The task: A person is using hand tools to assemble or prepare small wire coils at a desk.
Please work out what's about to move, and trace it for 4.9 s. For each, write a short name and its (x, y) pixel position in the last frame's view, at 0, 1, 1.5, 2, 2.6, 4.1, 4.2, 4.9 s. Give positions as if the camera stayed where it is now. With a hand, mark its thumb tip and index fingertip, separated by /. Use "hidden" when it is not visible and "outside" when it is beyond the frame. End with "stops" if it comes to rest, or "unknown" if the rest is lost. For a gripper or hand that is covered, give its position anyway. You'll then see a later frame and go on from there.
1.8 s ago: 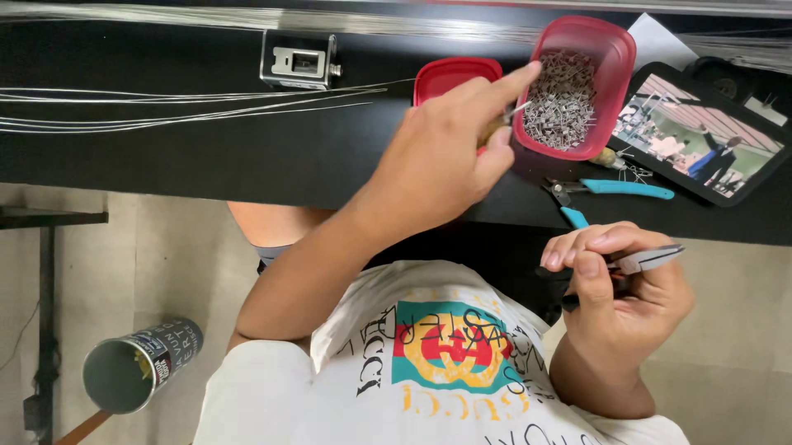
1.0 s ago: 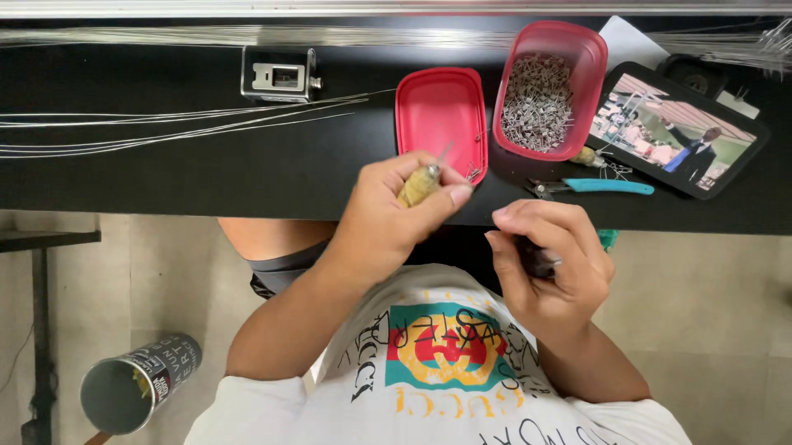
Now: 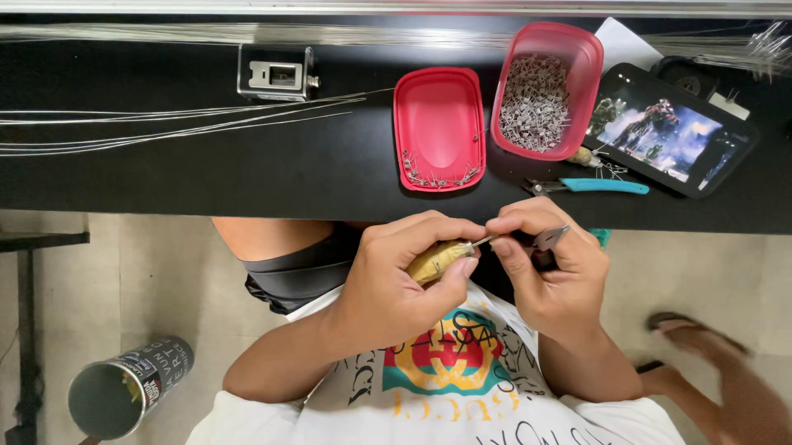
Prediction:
wooden-handled metal mandrel tool: (445, 257) (444, 250) (440, 249) (442, 253) (447, 254) (440, 235) (442, 243) (456, 283)
black-handled flat-nose pliers: (544, 246) (492, 239) (497, 241) (482, 248) (483, 246) (510, 234) (534, 245) (558, 292)
small wire coil: hidden hidden (477, 230) (472, 237) (474, 241) (473, 222) (479, 234) (493, 284)
left hand: (466, 261)/(482, 236) (455, 241)/(471, 221) (455, 244)/(466, 224) (455, 249)/(466, 230) (459, 256)/(469, 234) (459, 230)/(466, 214) (459, 233)/(470, 219) (470, 289)/(490, 276)
right hand: (500, 240)/(496, 234) (500, 249)/(481, 230) (503, 253)/(481, 239) (490, 260)/(478, 251) (490, 258)/(481, 260) (512, 245)/(493, 249) (513, 244)/(503, 245) (499, 278)/(509, 276)

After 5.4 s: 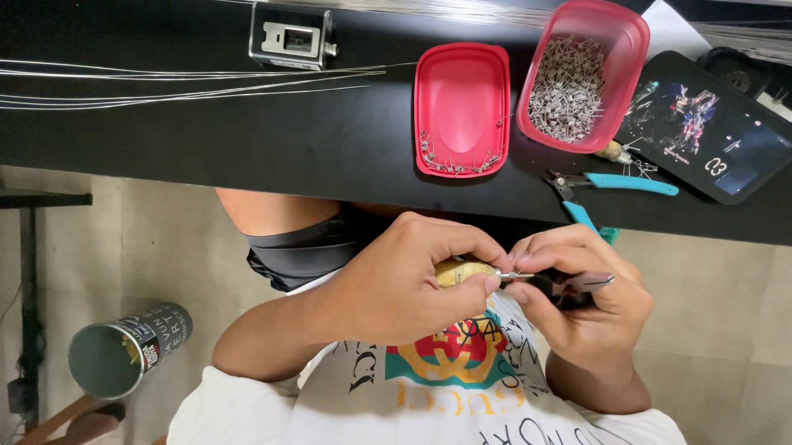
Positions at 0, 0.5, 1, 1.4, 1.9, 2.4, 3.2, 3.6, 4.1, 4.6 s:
wooden-handled metal mandrel tool: (473, 274) (477, 266) (493, 122) (448, 156) (461, 181) (469, 246) stops
black-handled flat-nose pliers: (574, 286) (566, 273) (584, 239) (552, 252) (574, 229) (608, 233) (520, 232) (502, 232) (518, 238) (504, 240)
small wire coil: hidden hidden hidden hidden hidden (523, 219) (504, 222) (496, 221) (500, 219) (494, 225)
left hand: (490, 279)/(509, 279) (491, 274)/(508, 269) (496, 137)/(541, 111) (436, 170)/(435, 162) (490, 175)/(490, 170) (504, 246)/(517, 214) (475, 237)/(496, 212) (468, 238)/(486, 217) (471, 238)/(486, 218) (476, 242)/(487, 211)
right hand: (512, 278)/(524, 262) (513, 268)/(518, 262) (539, 258)/(586, 214) (533, 270)/(534, 235) (533, 219)/(536, 217) (544, 221)/(551, 217) (525, 250)/(501, 212) (513, 251)/(495, 224) (523, 253)/(497, 234) (515, 258)/(494, 241)

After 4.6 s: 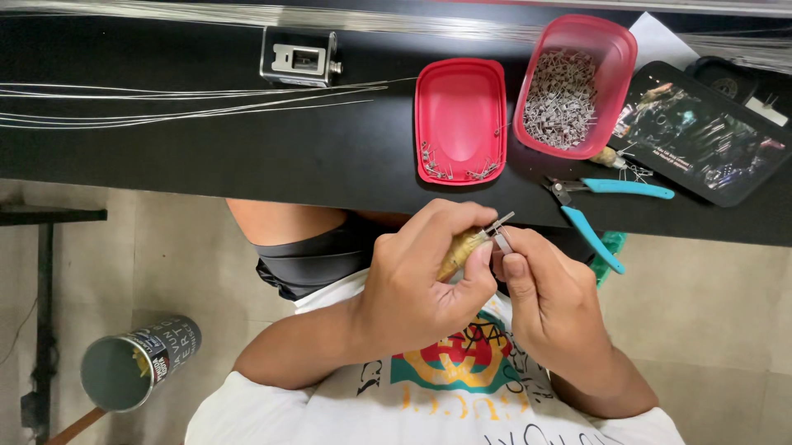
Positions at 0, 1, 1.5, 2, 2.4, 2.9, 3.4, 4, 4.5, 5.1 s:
wooden-handled metal mandrel tool: (467, 248) (459, 248) (460, 246) (469, 157) (467, 169) (447, 198) (458, 247) (419, 271) (405, 234) (403, 197)
black-handled flat-nose pliers: (504, 245) (497, 240) (504, 235) (503, 250) (514, 242) (543, 231) (588, 240) (506, 250) (470, 223) (469, 197)
small wire coil: hidden hidden hidden hidden hidden (493, 212) (517, 215) (466, 245) (454, 208) (446, 178)
left hand: (475, 246)/(484, 216) (474, 249)/(484, 226) (475, 246)/(486, 221) (474, 168)/(512, 129) (457, 176)/(443, 177) (479, 214)/(488, 204) (492, 245)/(515, 214) (441, 261)/(458, 239) (424, 231)/(438, 207) (421, 185)/(442, 170)
right hand: (513, 261)/(494, 247) (506, 254)/(489, 251) (513, 248)/(491, 248) (515, 265)/(494, 270) (521, 258)/(496, 262) (492, 213)/(503, 198) (521, 214)/(532, 209) (509, 270)/(495, 222) (474, 239)/(466, 222) (474, 212)/(462, 207)

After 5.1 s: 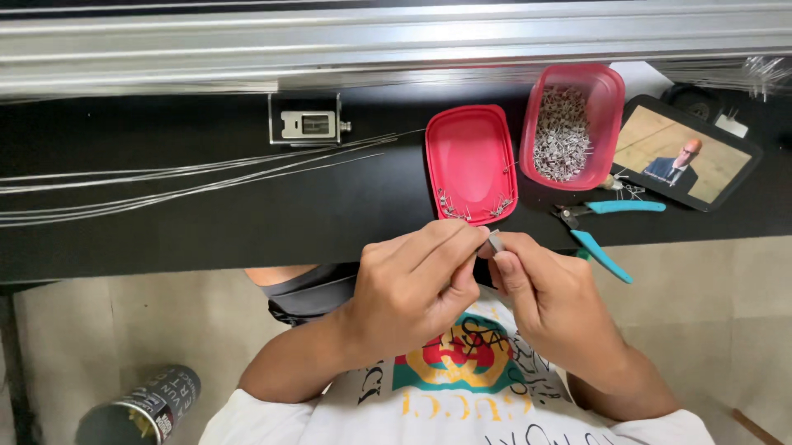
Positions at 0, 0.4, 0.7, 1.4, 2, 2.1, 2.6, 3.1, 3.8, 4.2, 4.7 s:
wooden-handled metal mandrel tool: (449, 264) (444, 241) (456, 243) (486, 270) (495, 271) (496, 270) (496, 268) (488, 252) (491, 220) (500, 219) (476, 206)
black-handled flat-nose pliers: (496, 244) (508, 246) (510, 246) (513, 259) (518, 259) (519, 259) (525, 254) (561, 254) (565, 263) (559, 259) (572, 238)
small wire coil: (485, 240) (480, 223) (492, 225) (506, 250) (516, 256) (517, 255) (519, 249) (515, 237) hidden hidden hidden
left hand: (463, 251)/(484, 236) (457, 235)/(469, 219) (471, 235)/(483, 222) (494, 264)/(505, 245) (506, 267)/(517, 250) (508, 266)/(518, 248) (511, 266)/(518, 245) (507, 249)/(518, 231) (477, 223)/(474, 222) (471, 216)/(476, 220) (500, 214)/(504, 200)
right hand: (505, 259)/(488, 251) (517, 256)/(492, 248) (522, 259)/(495, 245) (527, 275)/(507, 260) (530, 273)/(513, 274) (531, 273)/(517, 275) (538, 267)/(514, 263) (574, 258)/(542, 258) (579, 266)/(543, 266) (572, 264)/(539, 264) (538, 233)/(534, 233)

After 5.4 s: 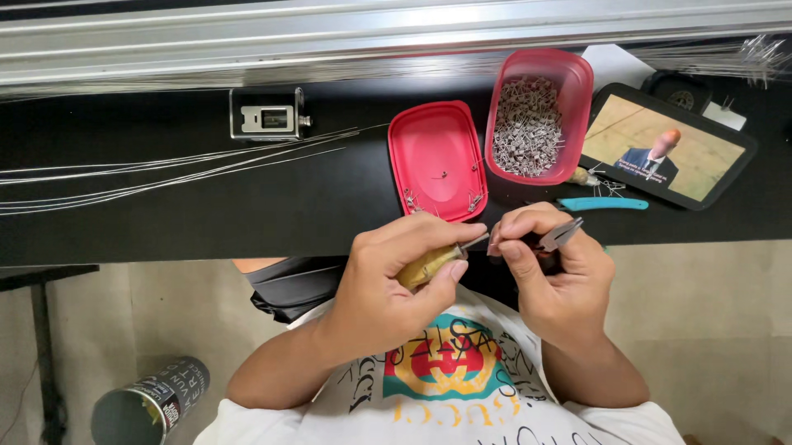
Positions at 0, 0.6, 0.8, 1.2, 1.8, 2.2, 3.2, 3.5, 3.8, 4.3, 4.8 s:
wooden-handled metal mandrel tool: (434, 262) (446, 270) (446, 267) (440, 264) (457, 259) (440, 273) (446, 261) (446, 228) (429, 174) (447, 192) (461, 283)
black-handled flat-nose pliers: (549, 244) (542, 246) (542, 244) (504, 247) (492, 254) (481, 263) (484, 252) (530, 250) (503, 271) (516, 265) (537, 250)
small wire coil: hidden (494, 245) (490, 242) (475, 242) (481, 242) (472, 255) (476, 247) (474, 220) hidden hidden hidden
small wire coil: (442, 174) (442, 174) (442, 174) (442, 174) (442, 174) (442, 174) (442, 174) (442, 174) (452, 191) (469, 222) (488, 255)
left hand: (460, 262)/(480, 232) (463, 268)/(480, 244) (464, 264)/(478, 242) (454, 260)/(466, 238) (450, 261)/(468, 248) (449, 267)/(462, 251) (460, 261)/(473, 242) (464, 233)/(474, 217) (438, 186)/(453, 137) (443, 198)/(432, 195) (481, 259)/(487, 259)
right hand: (507, 244)/(506, 238) (494, 247)/(508, 227) (493, 246)/(509, 220) (502, 268)/(489, 240) (497, 270)/(483, 265) (488, 277)/(478, 272) (497, 261)/(483, 263) (539, 259)/(514, 258) (514, 279)/(494, 274) (489, 278)/(482, 273) (494, 255)/(500, 244)

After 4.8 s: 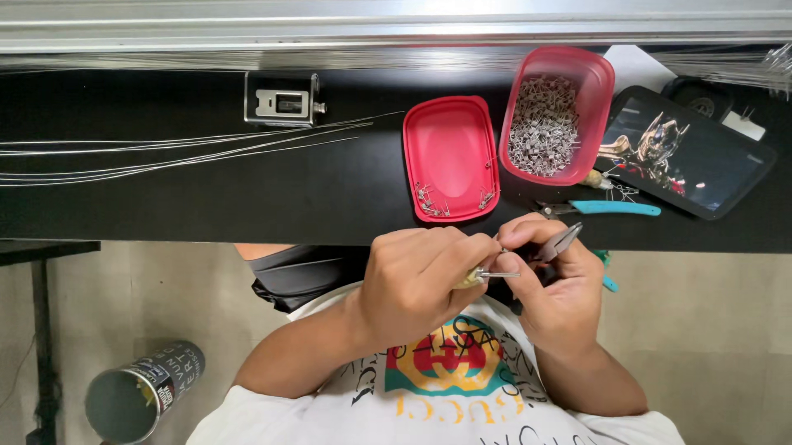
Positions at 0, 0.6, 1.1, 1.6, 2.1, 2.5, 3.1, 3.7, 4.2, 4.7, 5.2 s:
wooden-handled metal mandrel tool: (474, 277) (453, 275) (445, 262) (454, 261) (450, 265) (447, 268) (453, 268) (449, 279) (455, 290) (455, 292) (457, 303)
black-handled flat-nose pliers: (549, 250) (563, 255) (525, 257) (492, 253) (493, 260) (490, 259) (500, 259) (579, 286) (561, 285) (562, 286) (569, 295)
small wire coil: (501, 251) (507, 254) (480, 243) (481, 243) (480, 244) (477, 252) (487, 253) (484, 273) (492, 285) (492, 287) (493, 298)
left hand: (495, 254)/(501, 255) (477, 274)/(497, 257) (460, 259)/(471, 239) (458, 256)/(470, 237) (462, 260)/(475, 240) (463, 262)/(474, 243) (467, 267)/(481, 250) (468, 280)/(486, 268) (474, 296)/(488, 287) (474, 305)/(489, 285) (468, 318)/(488, 288)
right hand: (506, 253)/(512, 242) (515, 255)/(521, 248) (502, 274)/(509, 226) (500, 268)/(486, 251) (502, 274)/(483, 259) (498, 273)/(489, 268) (509, 273)/(490, 276) (528, 276)/(539, 260) (521, 282)/(521, 274) (523, 282)/(523, 276) (529, 295)/(530, 288)

